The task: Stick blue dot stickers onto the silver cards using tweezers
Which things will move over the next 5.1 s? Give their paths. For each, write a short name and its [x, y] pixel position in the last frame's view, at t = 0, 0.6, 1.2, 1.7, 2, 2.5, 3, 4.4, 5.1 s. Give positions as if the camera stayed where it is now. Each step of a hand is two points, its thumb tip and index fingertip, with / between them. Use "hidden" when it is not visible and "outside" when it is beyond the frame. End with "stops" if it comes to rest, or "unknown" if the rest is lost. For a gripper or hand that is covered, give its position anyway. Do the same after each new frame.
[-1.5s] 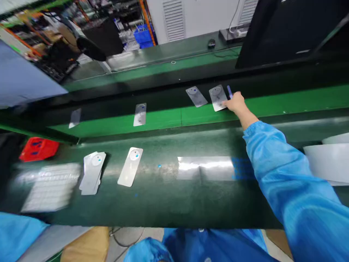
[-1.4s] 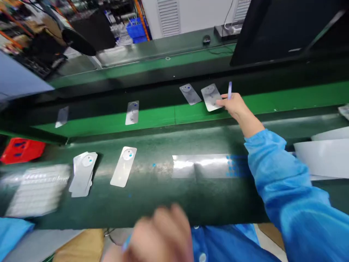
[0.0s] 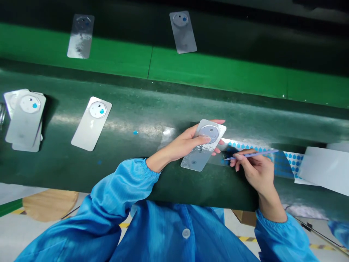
purple tweezers: [250, 155] [257, 132] [258, 132] [275, 138] [237, 131] [239, 135] [237, 139] hidden hidden
silver card: [202, 146] [203, 152] [203, 153] [203, 152] [207, 147] [209, 152] [202, 151] hidden [186, 4]
silver card: [92, 124] [92, 124] [92, 124] [92, 124] [92, 124] [92, 124] [92, 124] [135, 121] [186, 136]
left hand: [217, 141]/[224, 124] [223, 151]/[226, 131] [224, 153]/[228, 133] [225, 146]/[228, 133] [220, 143]/[219, 117] [223, 148]/[220, 120] [215, 139]/[217, 131] [135, 110]/[142, 98] [188, 125]/[193, 119]
right hand: [235, 155]/[234, 160] [238, 128]/[235, 139] [237, 131]/[236, 140] [259, 131]/[250, 141] [219, 135]/[217, 131] [218, 137]/[217, 138] [213, 142]/[217, 136] unknown

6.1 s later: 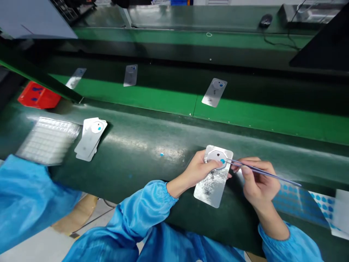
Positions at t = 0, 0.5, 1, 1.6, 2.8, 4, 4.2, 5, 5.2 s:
purple tweezers: [263, 172] [263, 175] [264, 182] [262, 183] [264, 180] [264, 175] [264, 175] [264, 183] [264, 184]
right hand: [241, 167]/[242, 166] [242, 171]/[242, 171] [236, 171]/[240, 171] [235, 171]/[237, 170] [238, 168]/[240, 169] [242, 168]/[243, 169] [242, 168]/[242, 169] [238, 175]/[241, 172] [239, 176]/[243, 171]

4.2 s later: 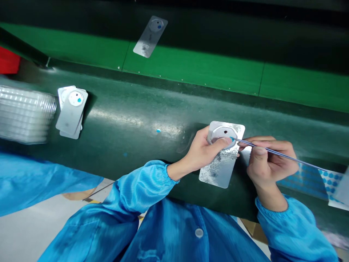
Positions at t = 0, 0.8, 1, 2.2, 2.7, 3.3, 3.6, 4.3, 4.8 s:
purple tweezers: [281, 155] [279, 164] [279, 165] [281, 168] [282, 168] [274, 169] [284, 165] [285, 164] [282, 169]
left hand: [241, 139]/[229, 138] [242, 139]/[228, 140] [243, 140]/[228, 140] [242, 140]/[230, 140] [243, 143]/[230, 141] [241, 142]/[230, 139] [239, 145]/[225, 144] [240, 146]/[226, 145] [238, 143]/[229, 143]
right hand: [253, 147]/[252, 148] [246, 154]/[251, 150] [247, 155]/[253, 149] [245, 154]/[250, 151] [244, 154]/[251, 151] [239, 151]/[243, 152] [246, 152]/[252, 151] [249, 153]/[255, 149] [249, 157]/[253, 155]

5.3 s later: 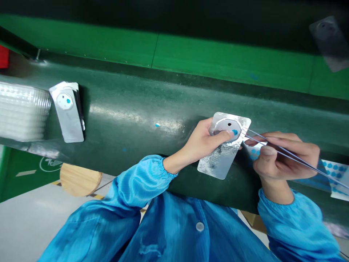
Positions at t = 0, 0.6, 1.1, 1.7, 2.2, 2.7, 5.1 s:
purple tweezers: [297, 160] [289, 160] [292, 164] [302, 153] [248, 143] [262, 137] [317, 167]
silver card: [224, 146] [224, 145] [225, 146] [223, 144] [221, 144] [217, 141] [137, 99]
silver card: [330, 44] [330, 44] [330, 44] [330, 44] [330, 44] [330, 44] outside
left hand: [242, 135]/[233, 133] [243, 136]/[233, 135] [243, 136]/[233, 135] [241, 135]/[235, 125] [234, 141]/[246, 123] [234, 132]/[231, 116] outside
right hand: [258, 146]/[260, 140] [253, 146]/[255, 146] [250, 147]/[253, 150] [283, 142]/[267, 138] [239, 135]/[236, 135] [251, 132]/[252, 137] [303, 163]/[287, 158]

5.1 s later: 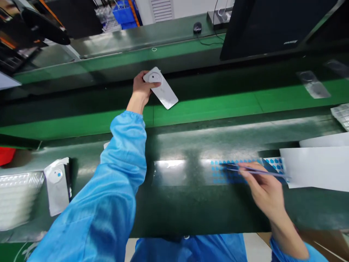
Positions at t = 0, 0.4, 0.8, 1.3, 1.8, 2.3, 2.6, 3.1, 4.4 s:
purple tweezers: [254, 172] [232, 153] [232, 153] [216, 150] [218, 151] [211, 152] [208, 153] [210, 153] [227, 162]
silver card: [161, 88] [180, 168] [188, 173] [191, 177] [193, 176] [192, 173] [194, 174] [196, 175] [190, 177]
left hand: [158, 73]/[157, 69] [189, 158]/[192, 139] [198, 168]/[200, 151] [200, 173]/[202, 155] [201, 173]/[204, 155] [195, 167]/[197, 148] [196, 168]/[197, 150] [197, 170]/[199, 152] [193, 166]/[199, 156]
right hand: [242, 172]/[237, 170] [220, 156]/[218, 158] [220, 156]/[220, 158] [202, 154]/[202, 157] [204, 156]/[204, 159] unknown

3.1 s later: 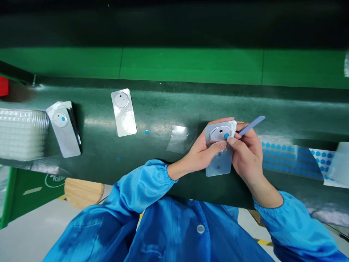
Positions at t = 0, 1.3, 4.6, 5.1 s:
purple tweezers: [250, 127] [294, 143] hidden hidden
silver card: [220, 148] [213, 149] [197, 140] [195, 141]
left hand: [231, 144]/[233, 122] [229, 137]/[230, 128] [204, 123]/[209, 116] [201, 123]/[209, 116]
right hand: [226, 138]/[227, 136] [288, 143]/[277, 131] unknown

